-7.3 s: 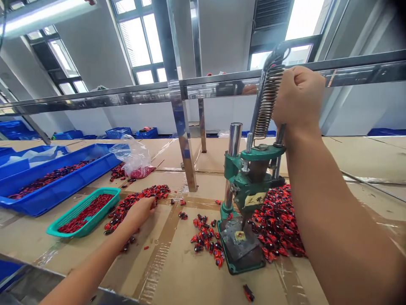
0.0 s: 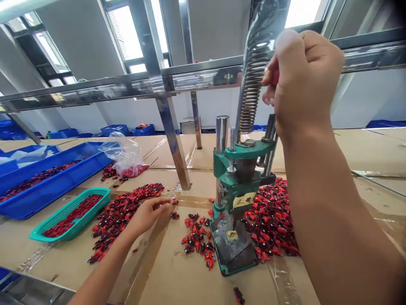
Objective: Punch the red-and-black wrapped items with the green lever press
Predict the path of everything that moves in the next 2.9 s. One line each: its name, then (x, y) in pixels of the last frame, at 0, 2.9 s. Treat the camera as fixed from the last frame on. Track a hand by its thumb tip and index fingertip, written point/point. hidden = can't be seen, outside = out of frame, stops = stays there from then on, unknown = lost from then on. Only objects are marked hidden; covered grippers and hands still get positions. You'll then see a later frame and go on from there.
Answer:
metal lever handle of the green press: (271, 129) (283, 133)
left hand: (171, 205)/(173, 202) (162, 198)/(168, 199)
right hand: (281, 38)/(274, 72) (299, 46)/(300, 66)

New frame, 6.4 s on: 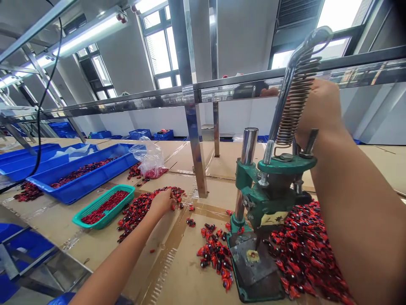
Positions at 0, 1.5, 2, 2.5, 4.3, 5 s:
metal lever handle of the green press: (296, 148) hidden (317, 249) (337, 157) (322, 144) (355, 267)
red-and-black wrapped item: (173, 203) (253, 251) (252, 253) (242, 252) hidden hidden
left hand: (177, 198)/(174, 198) (273, 264)/(251, 253) (262, 264)/(253, 257) (246, 258)/(241, 254) (260, 258)/(256, 247) (260, 259)/(250, 247)

